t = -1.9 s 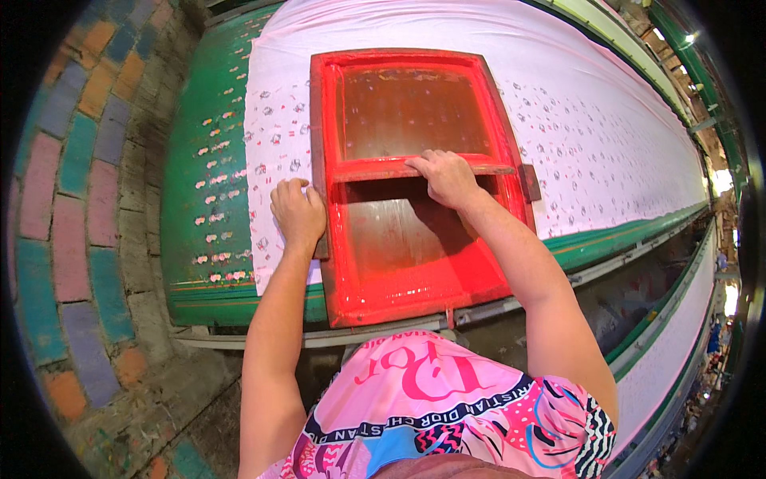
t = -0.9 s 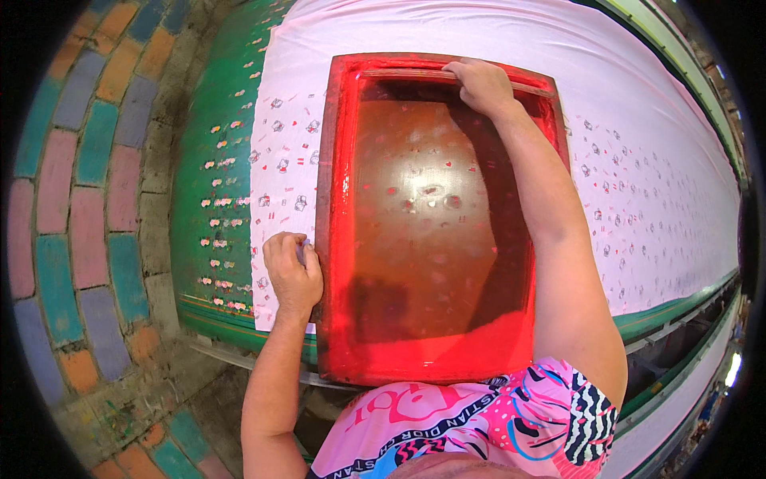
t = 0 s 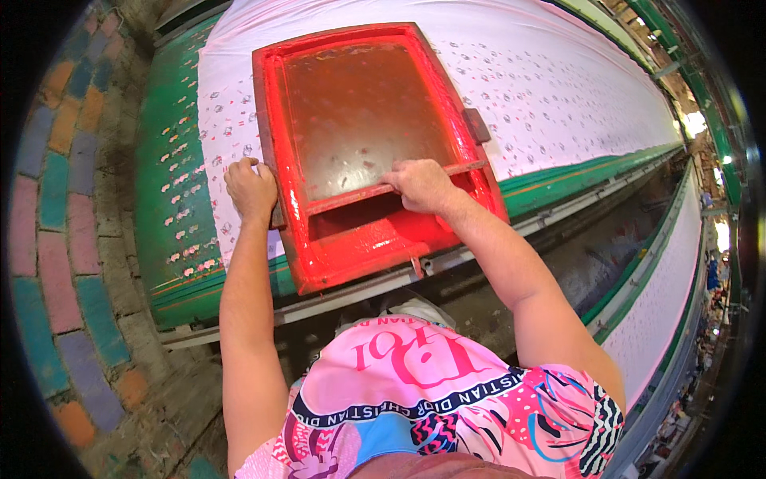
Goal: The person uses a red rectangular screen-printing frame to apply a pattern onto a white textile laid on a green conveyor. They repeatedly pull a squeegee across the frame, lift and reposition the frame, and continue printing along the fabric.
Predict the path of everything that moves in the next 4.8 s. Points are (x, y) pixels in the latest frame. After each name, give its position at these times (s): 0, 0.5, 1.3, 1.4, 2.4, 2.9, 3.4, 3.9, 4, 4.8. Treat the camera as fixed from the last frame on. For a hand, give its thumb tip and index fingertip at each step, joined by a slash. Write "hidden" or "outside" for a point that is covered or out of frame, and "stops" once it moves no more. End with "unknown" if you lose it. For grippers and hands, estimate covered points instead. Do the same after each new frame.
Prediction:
red screen-printing frame: (369, 146) (374, 137) (353, 146) (373, 138) (430, 114) (530, 108) (558, 111) (534, 116) (536, 117) (559, 119)
red-stained wooden squeegee: (397, 187) (414, 231) (408, 249) (408, 249) (469, 218) (566, 183) (591, 180) (591, 182) (591, 182) (593, 176)
left hand: (260, 165)/(253, 163) (259, 161)/(254, 165) (234, 186)/(232, 200) (233, 187)/(232, 200) (270, 161)/(279, 174) (433, 112)/(440, 123) (495, 121)/(502, 132) (499, 124)/(502, 135) (496, 125)/(497, 136) (516, 114)/(503, 122)
right hand: (404, 189)/(386, 184) (408, 240)/(396, 228) (474, 163)/(477, 141) (472, 160)/(475, 138) (512, 110)/(506, 99) (576, 112)/(570, 105) (596, 121)/(591, 117) (599, 148)/(599, 136) (601, 178)/(598, 167) (594, 180)/(587, 173)

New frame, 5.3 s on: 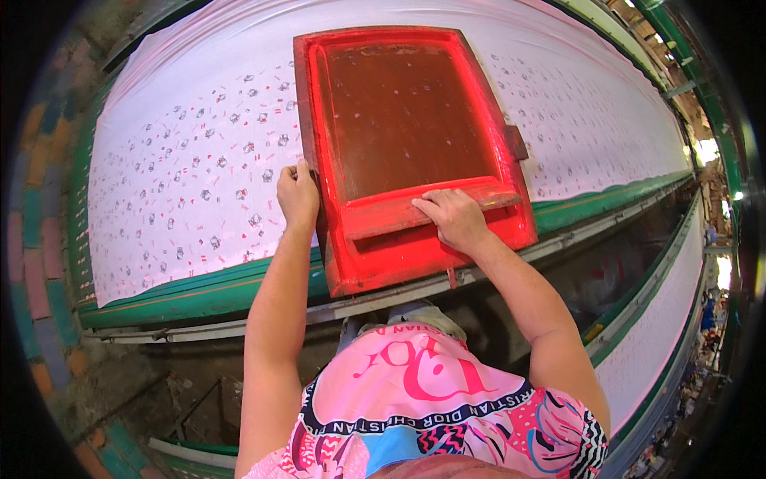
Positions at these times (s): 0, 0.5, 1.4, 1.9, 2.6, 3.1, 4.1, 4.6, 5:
red screen-printing frame: (407, 146) (403, 143) (397, 141) (407, 147) (410, 148) (400, 147) (418, 143) (466, 128) (543, 128)
red-stained wooden squeegee: (433, 212) (398, 88) (391, 42) (413, 104) (445, 236) (451, 249) (437, 258) (477, 240) (556, 213)
left hand: (303, 160)/(303, 172) (292, 176)/(294, 185) (285, 190)/(287, 199) (290, 171)/(289, 182) (298, 158)/(292, 168) (279, 160)/(270, 175) (275, 176)/(272, 193) (298, 156)/(305, 174) (437, 122)/(441, 135)
right hand: (432, 213)/(421, 202) (396, 91)/(387, 87) (394, 43)/(380, 39) (414, 106)/(401, 103) (444, 238)/(430, 231) (456, 273)/(454, 254) (509, 155)/(506, 142) (546, 134)/(541, 122) (592, 135)/(588, 127)

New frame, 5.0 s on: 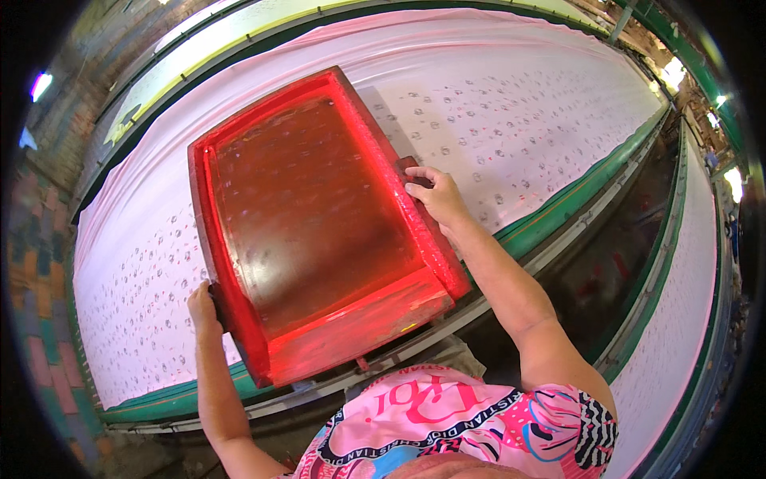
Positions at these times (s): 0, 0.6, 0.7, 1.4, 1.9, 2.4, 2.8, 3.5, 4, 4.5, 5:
red screen-printing frame: (317, 225) (421, 180) (428, 178) (422, 191) (423, 176) (426, 181) (425, 184) (417, 182) (414, 183) (416, 187) (429, 189)
red-stained wooden squeegee: (359, 331) (476, 280) (482, 278) (489, 273) (482, 257) (472, 253) (424, 173) (378, 101) (381, 97) (391, 113) (449, 192)
left hand: (207, 279)/(214, 288) (311, 246)/(320, 256) (318, 242)/(326, 252) (328, 243)/(332, 251) (347, 221)/(346, 232) (345, 221)/(345, 231) (343, 231)/(343, 240) (333, 250)/(332, 257) (333, 253)/(332, 261) (332, 247)/(332, 257) (335, 228)/(335, 242)
right hand: (407, 187)/(409, 173) (506, 159)/(502, 152) (510, 159)/(506, 152) (514, 275)/(498, 267) (502, 256)/(485, 252) (483, 254)/(465, 246) (432, 173)/(418, 171) (389, 99)/(371, 96) (390, 93)/(373, 95) (399, 111)/(385, 112) (454, 192)/(440, 193)

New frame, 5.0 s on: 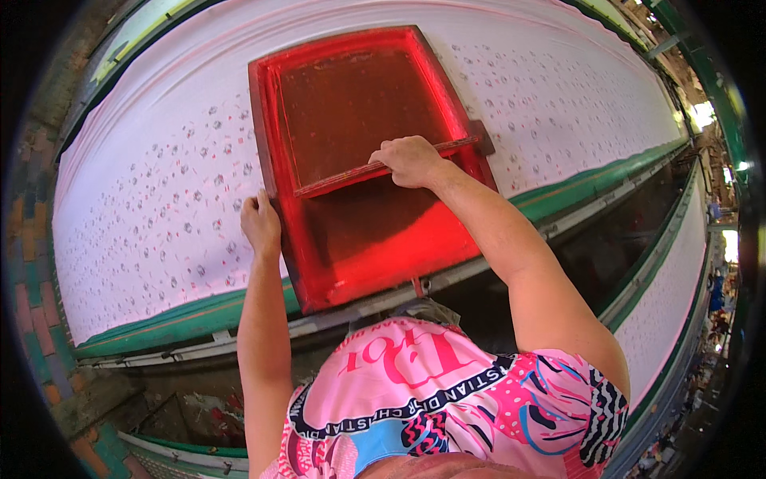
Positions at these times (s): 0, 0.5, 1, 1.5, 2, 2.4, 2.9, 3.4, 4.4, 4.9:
red screen-printing frame: (371, 158) (374, 161) (363, 154) (369, 156) (374, 143) (481, 115) (553, 114) (566, 114) (558, 121) (563, 121)
red-stained wooden squeegee: (389, 166) (413, 248) (420, 259) (404, 268) (413, 263) (508, 211) (581, 193) (593, 189) (596, 176) (589, 169)
left hand: (262, 190)/(264, 203) (260, 186)/(262, 196) (242, 194)/(237, 207) (240, 206)/(238, 218) (230, 208)/(233, 224) (334, 142)/(341, 160) (477, 131)/(483, 144) (504, 133)/(506, 145) (512, 125)/(504, 135) (519, 124)/(510, 132)
right hand: (394, 167)/(379, 165) (415, 250)/(403, 243) (430, 278)/(422, 254) (474, 163)/(473, 145) (483, 146)/(476, 132) (550, 117)/(545, 110) (597, 127)/(593, 124) (605, 131)/(601, 126) (601, 179)/(592, 174) (591, 170)/(584, 161)

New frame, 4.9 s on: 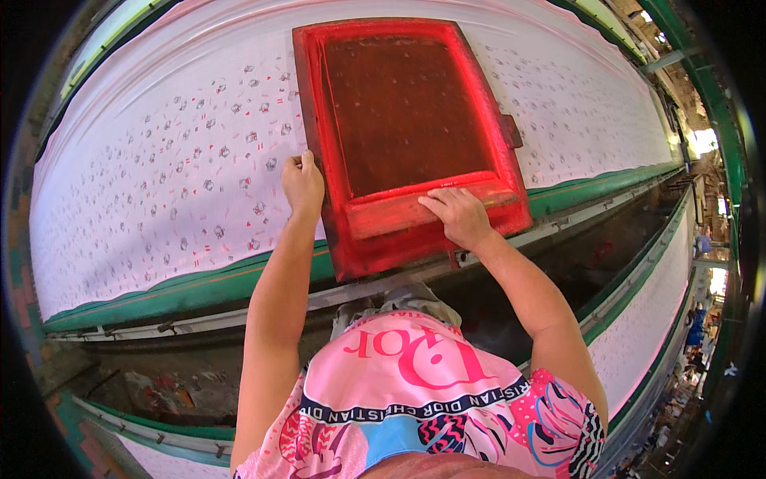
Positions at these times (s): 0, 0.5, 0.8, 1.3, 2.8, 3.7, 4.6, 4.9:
red screen-printing frame: (405, 134) (401, 131) (397, 128) (393, 127) (408, 140) (386, 136) (422, 127) (456, 119)
red-stained wooden squeegee: (433, 208) (397, 84) (385, 46) (386, 33) (444, 225) (445, 238) (448, 235) (488, 218)
left hand: (306, 151)/(306, 161) (296, 165)/(297, 174) (289, 174)/(290, 183) (285, 181)/(287, 189) (294, 154)/(292, 161) (267, 165)/(258, 178) (258, 171)/(252, 187) (299, 145)/(304, 164)
right hand: (443, 209)/(426, 197) (406, 86)/(390, 80) (392, 47)/(376, 42) (398, 33)/(380, 28) (447, 221)/(431, 217) (501, 180)/(505, 161) (512, 143)/(505, 132) (537, 131)/(532, 122)

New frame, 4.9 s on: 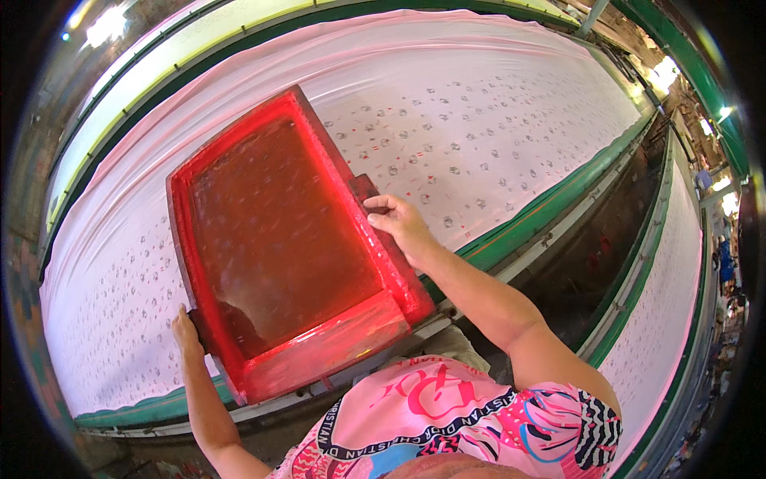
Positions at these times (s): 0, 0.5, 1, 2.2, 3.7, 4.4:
red screen-printing frame: (285, 242) (408, 175) (463, 152) (464, 159) (457, 156) (452, 159)
red-stained wooden squeegee: (326, 350) (470, 257) (520, 227) (518, 218) (427, 88) (423, 78)
left hand: (181, 306)/(193, 317) (286, 237)/(296, 248) (371, 212)/(377, 223) (396, 194)/(388, 206) (396, 206)/(395, 215) (396, 214)/(393, 223)
right hand: (368, 219)/(365, 206) (484, 153)/(479, 149) (530, 143)/(525, 141) (526, 217)/(514, 214) (427, 94)/(412, 92) (421, 83)/(408, 81)

